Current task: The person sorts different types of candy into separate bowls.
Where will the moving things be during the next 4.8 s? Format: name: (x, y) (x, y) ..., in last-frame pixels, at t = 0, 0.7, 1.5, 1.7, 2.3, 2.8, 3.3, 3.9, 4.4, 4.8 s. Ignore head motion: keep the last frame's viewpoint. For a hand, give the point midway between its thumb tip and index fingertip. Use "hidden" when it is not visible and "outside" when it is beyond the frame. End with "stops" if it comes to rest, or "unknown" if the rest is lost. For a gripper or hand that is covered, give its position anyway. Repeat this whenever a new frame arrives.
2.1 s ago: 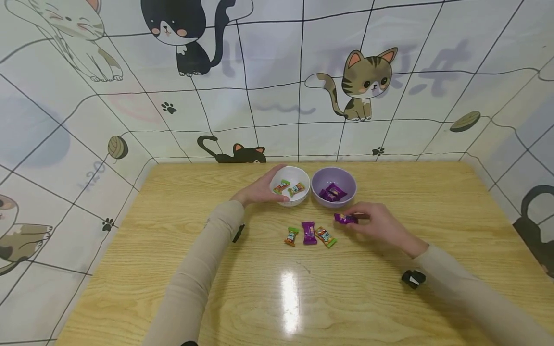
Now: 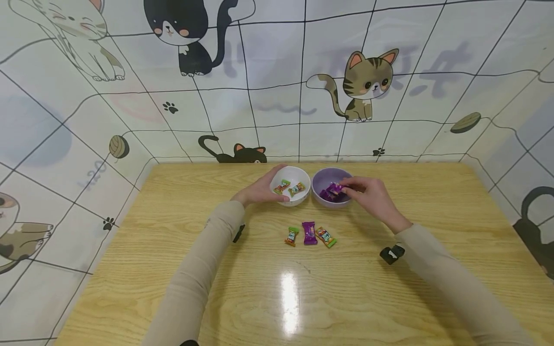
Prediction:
right hand: (345, 188) (347, 188) (341, 203) (339, 208) (333, 226) (328, 234) (328, 238) stops

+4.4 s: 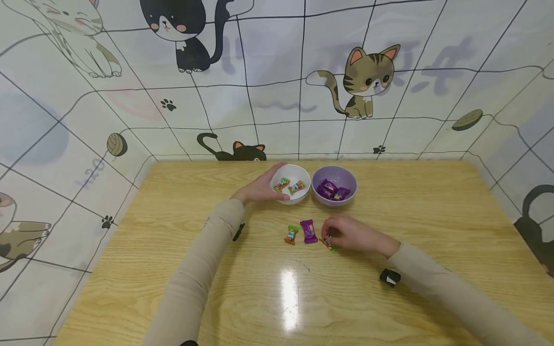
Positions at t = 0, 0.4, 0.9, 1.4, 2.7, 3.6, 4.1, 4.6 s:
green and orange wrapped candy: (327, 241) (328, 238) (327, 222) (322, 208) (289, 188) hidden hidden hidden
right hand: (330, 240) (330, 238) (329, 224) (324, 210) (302, 180) (308, 224) (310, 234) (311, 234)

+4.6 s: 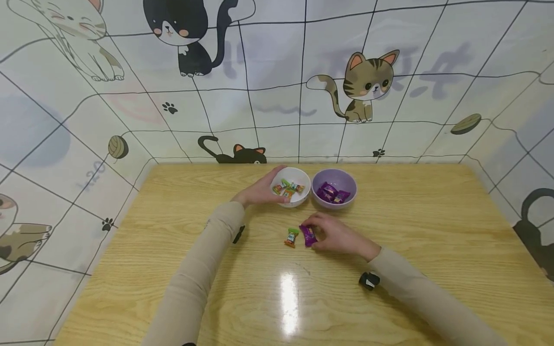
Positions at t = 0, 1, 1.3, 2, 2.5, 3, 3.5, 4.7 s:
purple wrapped candy: (308, 235) (312, 239) (317, 235) (325, 218) (334, 199) (337, 193) (330, 187) (330, 187)
right hand: (311, 237) (315, 242) (319, 238) (326, 220) (337, 203) (340, 195) (345, 191) (324, 217)

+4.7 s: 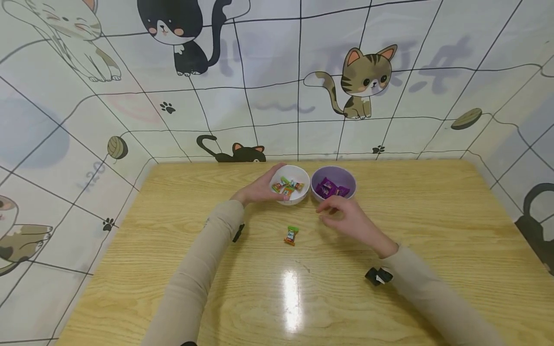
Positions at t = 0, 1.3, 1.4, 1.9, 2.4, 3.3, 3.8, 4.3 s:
green and orange wrapped candy: (291, 235) (291, 235) (291, 236) (292, 236) (289, 236) (294, 227) (300, 211) (298, 195)
right hand: (323, 215) (292, 237) (293, 237) (295, 238) (293, 240) (299, 229) (304, 214) (304, 196)

